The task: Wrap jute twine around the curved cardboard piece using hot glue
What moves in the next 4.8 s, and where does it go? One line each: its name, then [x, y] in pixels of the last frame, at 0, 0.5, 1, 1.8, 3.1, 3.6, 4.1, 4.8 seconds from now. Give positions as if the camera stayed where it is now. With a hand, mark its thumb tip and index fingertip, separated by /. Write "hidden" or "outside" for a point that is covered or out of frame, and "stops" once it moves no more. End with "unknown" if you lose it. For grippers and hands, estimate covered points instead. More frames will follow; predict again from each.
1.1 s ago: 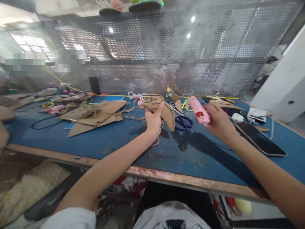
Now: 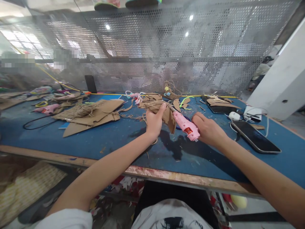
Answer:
curved cardboard piece: [167, 114] [164, 112] [163, 111] [161, 109] [158, 107] [166, 109] [182, 114] [191, 108]
pink hot glue gun: [186, 126] [186, 126] [185, 126] [185, 127] [183, 131] [193, 118] hidden hidden
jute twine strand: [146, 113] [144, 113] [144, 113] [142, 113] [141, 111] [145, 114] [151, 118] [170, 123]
left hand: [165, 104]/[164, 104] [161, 101]/[160, 101] [161, 100]/[159, 101] [157, 98]/[157, 99] [153, 96]/[152, 97] [156, 99]/[159, 102] [167, 102]/[181, 111] [182, 113]/[178, 104]
right hand: [190, 128]/[192, 128] [190, 128]/[192, 128] [188, 129]/[189, 128] [187, 131]/[191, 130] [187, 135]/[189, 133] [190, 127]/[190, 116] [181, 128]/[183, 122] [197, 107]/[194, 108]

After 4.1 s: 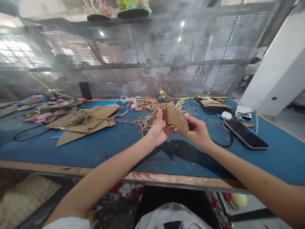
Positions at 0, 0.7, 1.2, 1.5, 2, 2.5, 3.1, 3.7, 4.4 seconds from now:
curved cardboard piece: [175, 117] [182, 111] [174, 107] [172, 104] [170, 111] [176, 116] [179, 117] [181, 118] [182, 120]
jute twine strand: [145, 123] [163, 127] [163, 131] [164, 131] [161, 131] [168, 135] [169, 135] [146, 127] [145, 126]
left hand: [160, 106]/[174, 115] [174, 116]/[170, 108] [170, 114]/[168, 112] [166, 110]/[164, 106] [166, 113]/[166, 107] [171, 117]/[171, 109] [170, 118]/[172, 112] stops
right hand: [174, 132]/[176, 125] [188, 111]/[186, 111] [178, 123]/[176, 117] [171, 143]/[163, 128] [182, 117]/[183, 122] [175, 123]/[175, 130] [173, 125]/[174, 124] [178, 121]/[179, 123] [177, 122]/[178, 125]

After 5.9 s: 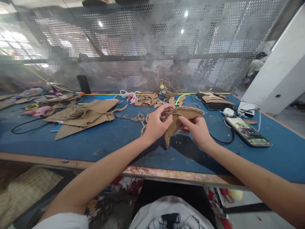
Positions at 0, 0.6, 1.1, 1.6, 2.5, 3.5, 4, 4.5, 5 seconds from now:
curved cardboard piece: [179, 117] [178, 118] [179, 119] [179, 119] [178, 119] [173, 122] [175, 123] [176, 123] [178, 124]
right hand: [178, 117]/[180, 123] [177, 119]/[180, 124] [177, 121]/[181, 125] [177, 122]/[179, 124] [176, 123]/[181, 126] [175, 122]/[178, 123] [180, 116]/[183, 120] [180, 116]/[184, 118] [185, 115]/[187, 114]

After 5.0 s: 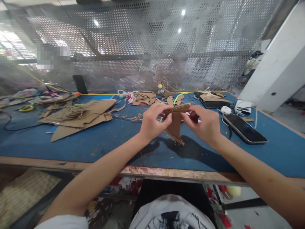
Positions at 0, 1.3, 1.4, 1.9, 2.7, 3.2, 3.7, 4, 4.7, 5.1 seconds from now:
curved cardboard piece: [175, 123] [175, 124] [175, 124] [176, 125] [176, 124] [176, 125] [177, 125] [177, 125] [172, 126] [166, 118]
left hand: [170, 115]/[175, 110] [170, 114]/[171, 113] [170, 115]/[171, 111] [170, 115]/[173, 111] [171, 115]/[173, 112] [172, 115]/[173, 113] [173, 115]/[173, 114] [174, 116]/[173, 114] [171, 109]/[171, 108] [153, 107]/[157, 106]
right hand: [183, 114]/[185, 113] [183, 117]/[182, 105] [183, 117]/[182, 105] [183, 116]/[181, 105] [184, 116]/[182, 105] [185, 114]/[182, 108] [186, 115]/[183, 109] [188, 115]/[183, 111] [180, 119]/[182, 102] [179, 115]/[181, 114]

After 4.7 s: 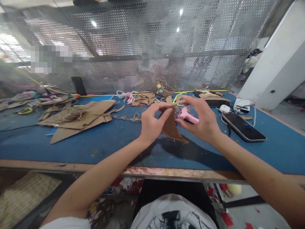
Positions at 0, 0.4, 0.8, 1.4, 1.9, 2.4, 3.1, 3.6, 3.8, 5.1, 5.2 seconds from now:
curved cardboard piece: [171, 126] [165, 118] [172, 111] [181, 105] [181, 103] [142, 90] [138, 84] [141, 82] [141, 81] [174, 117] [172, 116]
pink hot glue gun: [188, 116] [188, 116] [188, 116] [188, 116] [188, 116] [192, 109] [198, 105] [203, 101] [202, 101] [226, 88] [220, 88]
jute twine strand: [135, 118] [136, 120] [135, 119] [143, 120] [144, 119] [151, 122] [147, 120] [148, 120] [148, 120] [137, 120] [135, 120]
left hand: [170, 109]/[170, 108] [152, 107]/[156, 106] [156, 104]/[157, 104] [167, 109]/[168, 111] [167, 112]/[167, 112] [141, 103]/[143, 100] [139, 101]/[140, 98] [141, 101]/[142, 98] [141, 101]/[142, 99] [163, 107]/[162, 111] [162, 108]/[161, 111]
right hand: [179, 118]/[180, 101] [177, 115]/[180, 113] [176, 115]/[178, 118] [191, 101]/[190, 109] [193, 98]/[191, 107] [192, 110]/[193, 111] unknown

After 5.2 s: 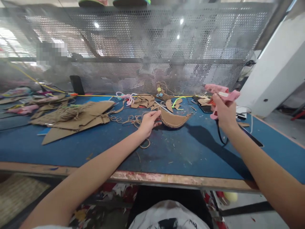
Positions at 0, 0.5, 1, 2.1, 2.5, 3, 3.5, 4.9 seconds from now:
curved cardboard piece: [173, 120] [180, 125] [178, 118] [174, 117] [174, 117] [174, 118] [174, 119] [190, 107]
pink hot glue gun: [222, 95] [195, 109] [197, 109] [189, 116] [189, 116] [190, 116] [189, 117] [205, 123]
jute twine strand: [135, 122] [140, 123] [140, 122] [139, 123] [139, 122] [140, 123] [139, 123] [144, 123]
left hand: [163, 111]/[162, 114] [172, 122]/[171, 114] [171, 118]/[165, 115] [169, 116]/[163, 111] [169, 116]/[163, 113] [169, 117]/[164, 115] [169, 116]/[162, 114] [178, 119]/[168, 121]
right hand: [213, 96]/[211, 101] [187, 112]/[188, 114] [187, 114]/[187, 113] [182, 122]/[180, 117] [182, 121]/[179, 116] [182, 121]/[179, 115] [182, 122]/[181, 119] [178, 118]/[176, 120]

